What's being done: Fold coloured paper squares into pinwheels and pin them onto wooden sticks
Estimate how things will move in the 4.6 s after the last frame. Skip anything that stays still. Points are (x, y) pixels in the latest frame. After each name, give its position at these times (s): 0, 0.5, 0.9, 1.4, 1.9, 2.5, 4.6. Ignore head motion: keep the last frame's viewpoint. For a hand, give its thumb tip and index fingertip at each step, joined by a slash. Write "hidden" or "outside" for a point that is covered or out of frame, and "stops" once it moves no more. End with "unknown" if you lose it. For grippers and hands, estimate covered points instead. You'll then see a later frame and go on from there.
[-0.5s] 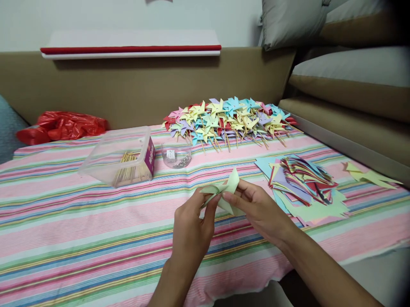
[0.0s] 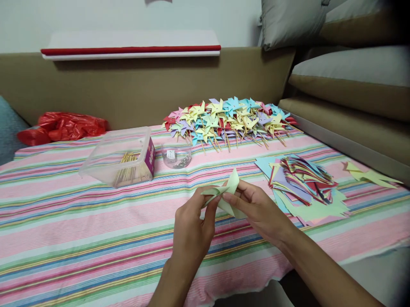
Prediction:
light green paper pinwheel: (223, 191) (225, 192) (225, 197) (229, 206) (225, 191) (222, 152) (246, 151)
left hand: (216, 199)/(221, 194) (218, 199)/(225, 193) (214, 202)/(222, 195) (210, 209)/(228, 203) (215, 196)/(222, 195) (118, 171)/(125, 170) unknown
right hand: (223, 195)/(219, 189) (225, 193)/(220, 191) (231, 197)/(229, 196) (239, 203)/(230, 202) (227, 193)/(224, 196) (225, 152)/(222, 147) (250, 150)/(241, 149)

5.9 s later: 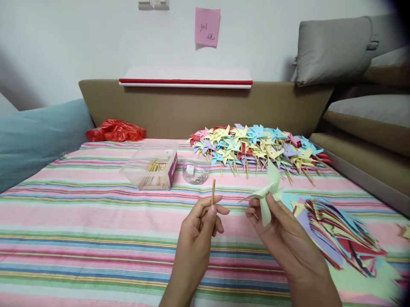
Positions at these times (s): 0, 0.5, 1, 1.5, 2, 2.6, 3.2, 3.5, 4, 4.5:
light green paper pinwheel: (266, 193) hidden (247, 232) (244, 233) (244, 235) (259, 238) (242, 196) (244, 192) (205, 175) (191, 174)
thin wooden stick: (213, 196) (226, 206) (241, 215) (246, 218) (249, 220) (254, 224) (226, 215) (227, 214) (205, 209) (196, 196)
left hand: (217, 206)/(222, 198) (226, 217)/(229, 201) (236, 231)/(238, 213) (239, 233)/(244, 215) (241, 233)/(247, 219) (238, 238)/(250, 226) (230, 218)/(237, 211) (230, 221)/(229, 222) (211, 203)/(211, 204) (203, 198)/(200, 200)
right hand: (266, 192)/(263, 196) (252, 216)/(252, 217) (256, 219)/(257, 223) (255, 218)/(258, 224) (250, 214)/(253, 221) (255, 220)/(256, 220) (240, 195)/(233, 199) (239, 193)/(239, 193) (225, 199)/(216, 212) (197, 227)/(199, 242)

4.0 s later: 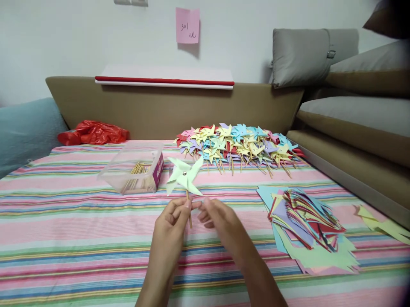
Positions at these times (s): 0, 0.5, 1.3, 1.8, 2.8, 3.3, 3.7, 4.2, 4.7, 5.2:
light green paper pinwheel: (184, 175) (171, 175) (204, 114) (202, 129) hidden hidden hidden hidden hidden hidden
thin wooden stick: (189, 209) (180, 196) (224, 135) hidden hidden hidden hidden hidden hidden hidden
left hand: (195, 202)/(195, 203) (186, 198)/(185, 201) (187, 206)/(189, 207) (193, 209)/(196, 216) (210, 216)/(210, 225) stops
right hand: (208, 197)/(200, 210) (181, 227)/(184, 242) (224, 141)/(227, 149) (261, 159)/(266, 165) (295, 193)/(296, 197) (297, 193)/(296, 197) unknown

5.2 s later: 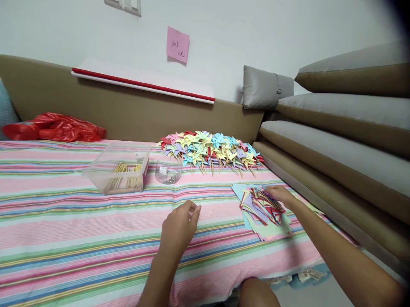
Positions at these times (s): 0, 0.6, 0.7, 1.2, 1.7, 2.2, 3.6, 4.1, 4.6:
light blue paper square: hidden hidden (262, 188) (272, 183) (287, 172) (179, 198) (188, 192) (190, 192) (192, 191)
left hand: (198, 208)/(197, 214) (198, 209)/(198, 216) (198, 209)/(197, 216) (199, 210)/(198, 217) (199, 207)/(199, 215) (181, 196)/(182, 201) (193, 197)/(191, 192) (195, 199)/(194, 203) (193, 199)/(189, 196)
right hand: (261, 187)/(263, 188) (261, 187)/(262, 186) (261, 190)/(263, 189) (275, 187)/(278, 186) (286, 172)/(288, 169) (180, 194)/(181, 195) (201, 198)/(200, 202) (198, 199)/(198, 204) (212, 189)/(211, 191)

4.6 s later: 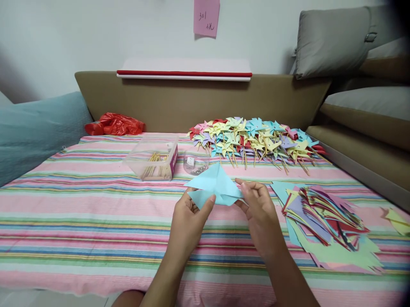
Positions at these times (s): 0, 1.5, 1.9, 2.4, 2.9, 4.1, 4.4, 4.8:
light blue paper square: (215, 186) (207, 185) (205, 185) (216, 186) (218, 186) (220, 187) (224, 199) (228, 195)
left hand: (216, 196)/(213, 191) (206, 187)/(206, 193) (205, 187)/(203, 193) (216, 192)/(209, 200) (218, 192)/(209, 201) (217, 194)/(209, 204) (220, 202)/(211, 213) (220, 201)/(215, 199)
right hand: (241, 186)/(240, 188) (237, 191)/(247, 177) (216, 207)/(214, 207) (223, 196)/(224, 200) (223, 195)/(223, 201) (224, 198)/(238, 180) (224, 204)/(220, 199) (226, 199)/(222, 196)

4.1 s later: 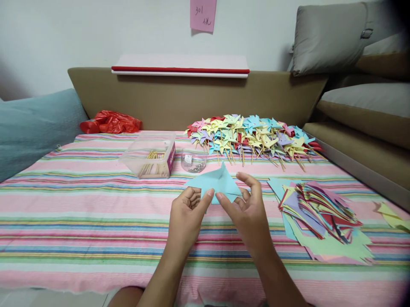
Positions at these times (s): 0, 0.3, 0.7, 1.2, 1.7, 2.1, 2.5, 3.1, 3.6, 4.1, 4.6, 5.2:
light blue paper square: (217, 183) (220, 195) (225, 192) (222, 189) (204, 183) (204, 184) (211, 185) (214, 185) (215, 185) (213, 184) (212, 185) (223, 192)
left hand: (214, 190)/(206, 201) (216, 198)/(208, 209) (216, 197)/(212, 196) (221, 193)/(215, 200) (199, 183)/(197, 190) (201, 184)/(198, 192) (211, 187)/(208, 196) (215, 189)/(212, 199) (218, 190)/(215, 199) (215, 189)/(210, 201) (213, 189)/(210, 196) (219, 195)/(214, 208)
right hand: (220, 195)/(235, 177) (220, 200)/(217, 195) (223, 195)/(219, 193) (221, 190)/(216, 187) (224, 193)/(234, 181) (213, 206)/(210, 202) (221, 191)/(221, 198) (219, 191)/(223, 197) (219, 191)/(223, 198) (217, 195)/(220, 198) (215, 202)/(217, 202) (224, 196)/(220, 193)

